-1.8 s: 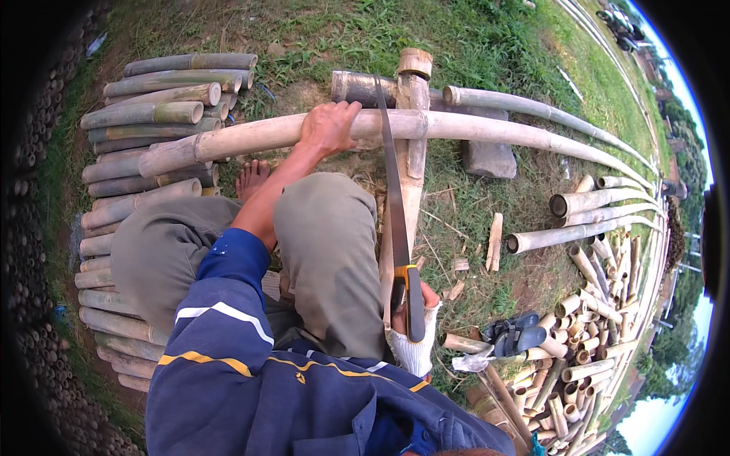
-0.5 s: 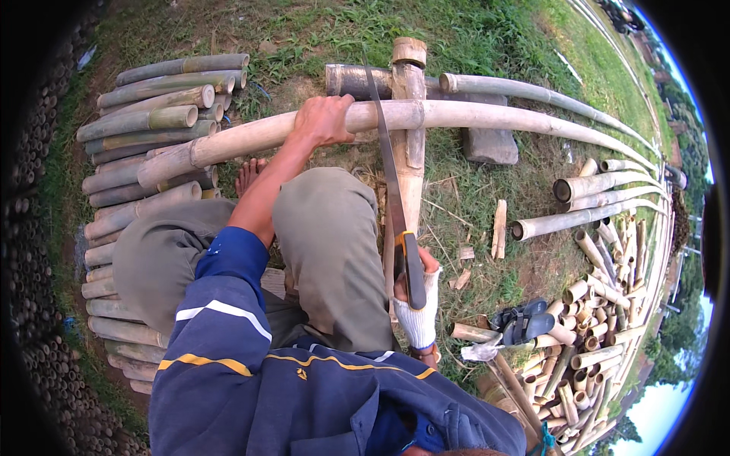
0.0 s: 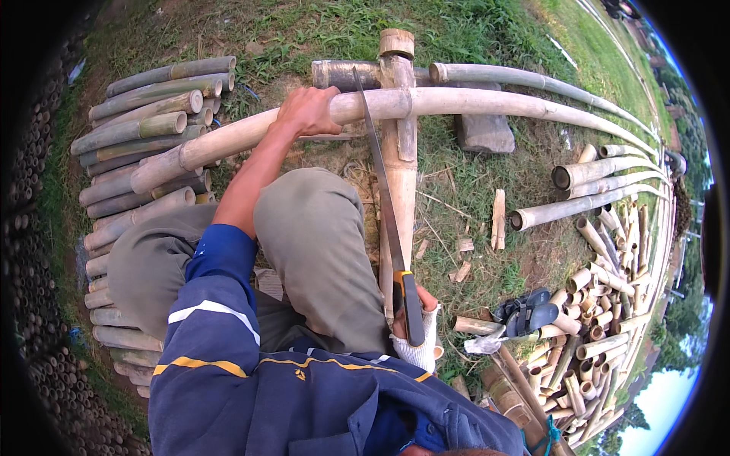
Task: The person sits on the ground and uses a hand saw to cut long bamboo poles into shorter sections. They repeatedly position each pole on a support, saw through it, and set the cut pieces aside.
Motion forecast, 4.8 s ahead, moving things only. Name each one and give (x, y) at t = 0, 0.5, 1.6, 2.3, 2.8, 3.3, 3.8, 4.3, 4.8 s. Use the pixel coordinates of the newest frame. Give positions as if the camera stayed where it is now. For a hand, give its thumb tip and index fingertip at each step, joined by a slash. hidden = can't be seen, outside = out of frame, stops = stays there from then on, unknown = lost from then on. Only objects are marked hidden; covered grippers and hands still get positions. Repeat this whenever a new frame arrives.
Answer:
hand saw with black and yellow handle: (390, 222) (382, 182) (380, 129) (397, 101) (409, 97) (401, 90) (395, 89) (404, 79) (391, 72)
long pale bamboo pole: (433, 100) (433, 98) (418, 101) (374, 114) stops
grey-beige bamboo section: (139, 217) (139, 217) (139, 217) (139, 217) (139, 217) (134, 220) (133, 220) (138, 212) (127, 240)
left hand: (337, 130)/(335, 97) (337, 128)/(335, 93) (345, 128)/(335, 100) (142, 170)/(146, 186) (139, 173)/(148, 181) (148, 196)/(149, 202) (149, 201)/(150, 205) (169, 218)/(168, 183) (149, 244)/(146, 220)
right hand: (397, 299)/(413, 274) (391, 262)/(407, 230) (391, 200)/(401, 176) (369, 208)/(374, 201) (342, 207)/(347, 201) (338, 201)/(349, 195) (337, 201)/(351, 194) stops

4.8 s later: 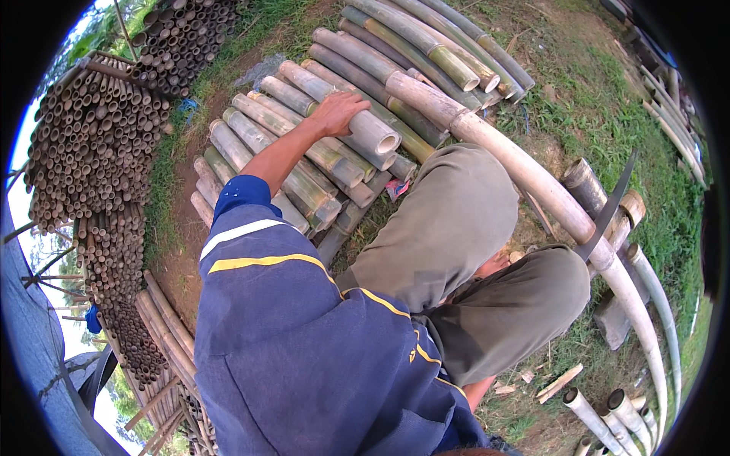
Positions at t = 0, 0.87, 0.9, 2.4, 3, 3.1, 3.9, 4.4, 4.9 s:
hand saw with black and yellow handle: (607, 213) (608, 217) (611, 217) (604, 229) (612, 219) (615, 213) (612, 216) (580, 258) (598, 268)
long pale bamboo pole: (587, 234) (587, 234) (587, 234) (587, 234) (587, 234) (587, 234) (587, 234) (587, 234) (613, 273)
grey-beige bamboo section: (340, 105) (245, 194) (248, 192) (235, 178) (235, 178) (235, 178) (235, 178) hidden hidden
grey-green bamboo section: (359, 59) (359, 59) (359, 59) (360, 62) (256, 55) (238, 96) (262, 173) hidden hidden
left hand: (347, 126)/(366, 109) (249, 213)/(255, 193) (253, 210)/(256, 190) (377, 59)/(355, 69) (260, 39)/(232, 52) (223, 65)/(206, 74) (250, 147)/(236, 139) (542, 196)/(576, 164) (554, 224)/(570, 199)
right hand: (493, 252)/(503, 252) (498, 247)/(512, 242) (499, 247)/(513, 243) (488, 365)/(495, 359) (492, 367)/(500, 360) (496, 366)/(504, 357) (521, 326)/(526, 316) (538, 299)/(565, 292) (565, 298)/(594, 294)

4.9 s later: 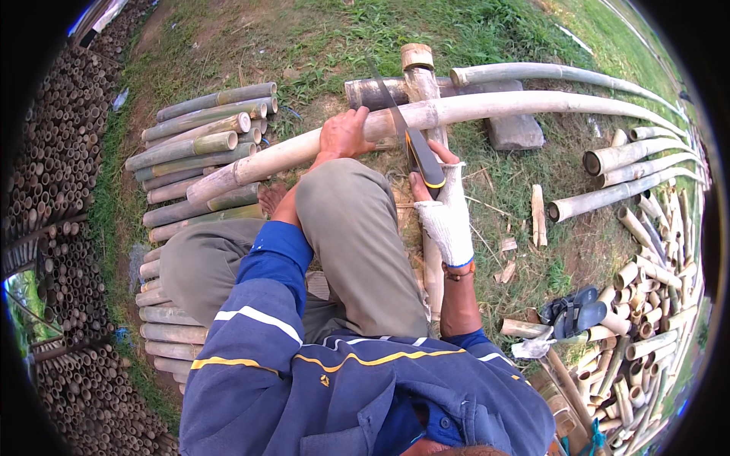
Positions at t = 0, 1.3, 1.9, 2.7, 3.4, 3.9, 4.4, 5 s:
hand saw with black and yellow handle: (404, 129) (409, 157) (408, 161) (400, 124) (402, 150) (400, 124) (405, 153) (406, 164)
right hand: (411, 178)/(428, 145) (421, 221)/(430, 190) (419, 227)/(431, 197) (399, 168)/(409, 141) (404, 207)/(417, 173) (397, 166)/(408, 138) (410, 209)/(421, 177) (413, 219)/(422, 189)

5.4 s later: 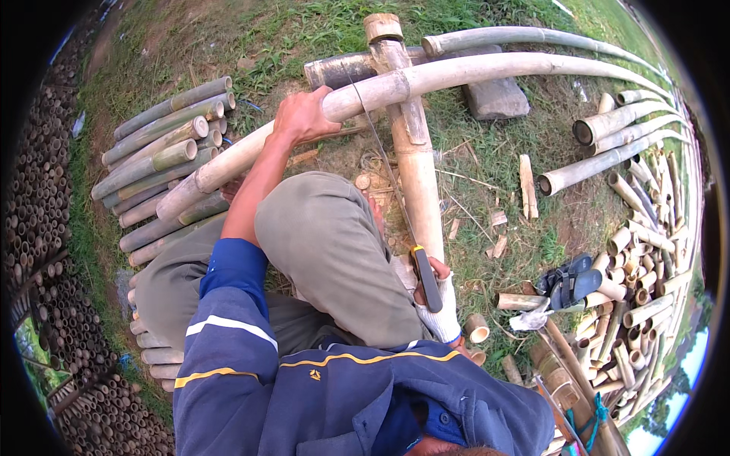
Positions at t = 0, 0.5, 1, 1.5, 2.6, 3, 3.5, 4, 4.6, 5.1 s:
hand saw with black and yellow handle: (399, 203) (386, 160) (371, 117) (377, 126) (395, 191) (376, 127) (369, 121) (376, 141) (368, 120) (402, 220)
long pale bamboo pole: (428, 78) (428, 77) (429, 75) (440, 75) (434, 72) (440, 84) (432, 79) (427, 73) (442, 73) (444, 70)
right hand: (417, 281)/(425, 251) (400, 224)/(408, 191) (378, 170)/(387, 138) (382, 180)/(392, 150) (408, 264)/(417, 228) (376, 189)/(387, 150) (374, 176)/(384, 140) (377, 211)/(391, 167) (373, 186)/(382, 147) (410, 292)/(423, 256)

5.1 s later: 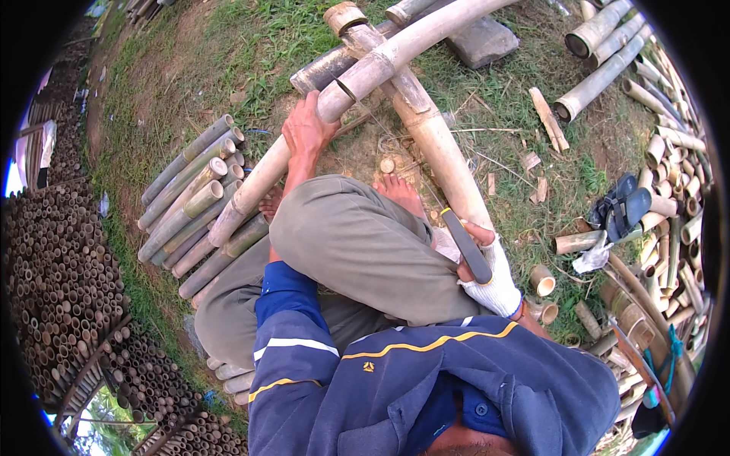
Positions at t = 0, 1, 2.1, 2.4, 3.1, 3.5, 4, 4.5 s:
hand saw with black and yellow handle: (431, 192) (346, 94) (292, 96) (308, 67) (394, 143) (492, 83) (515, 120) (511, 129)
long pale bamboo pole: (422, 34) (455, 15) (455, 15) (455, 15) (455, 15) (455, 15) (480, 5) (403, 43)
pale bamboo section: (270, 169) (149, 252) (301, 421) (307, 414) (286, 406) stops
left hand: (336, 120)/(317, 92) (173, 202)/(130, 173) (336, 413)/(326, 400) (349, 408)/(332, 407) (282, 336)/(259, 337) (279, 162)/(262, 139) (380, 99)/(365, 59) (304, 165)/(292, 128)
right hand: (459, 261)/(461, 221) (397, 170)/(390, 164) (407, 298)/(401, 278) (481, 232)/(480, 211) (427, 189)/(421, 154) (508, 189)/(540, 151) (478, 196)/(486, 158) (475, 196)/(488, 168)

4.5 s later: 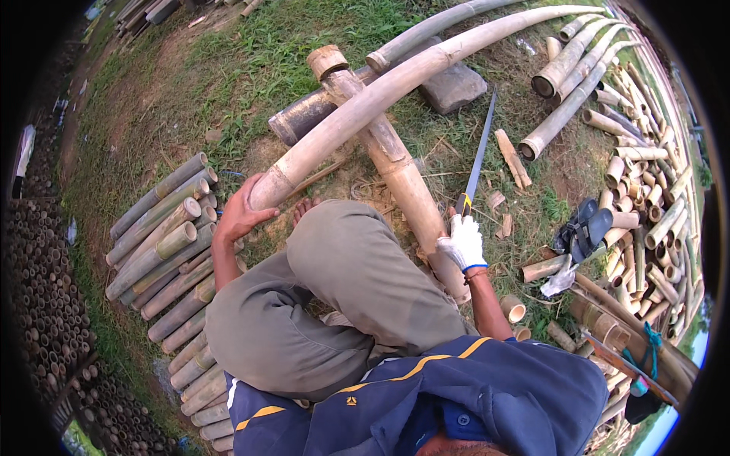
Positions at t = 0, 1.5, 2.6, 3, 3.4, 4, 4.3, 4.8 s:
hand saw with black and yellow handle: (476, 171) (482, 166) (475, 176) (478, 168) (478, 168) (478, 158) (481, 155) (480, 164)
long pale bamboo pole: (382, 93) (374, 107) (406, 90) (415, 81) (412, 85) stops
thin brown bamboo measuring stick: (268, 207) (283, 142) (335, 124) (332, 122) (328, 124) (307, 145) (305, 141) (323, 129)
left hand: (280, 213)/(267, 175) (242, 236)/(221, 202) (340, 134)/(319, 115) (348, 144)/(319, 102) (342, 153)/(319, 101) (350, 125)/(330, 110) (351, 118)/(334, 107) (358, 115)/(342, 101)
right hand: (442, 237)/(453, 209) (440, 216)/(447, 201) (435, 224)/(442, 213) (438, 219)/(443, 214) (435, 219)/(442, 208) (447, 216)/(452, 210) (447, 217)/(453, 211) (437, 219)/(442, 210)

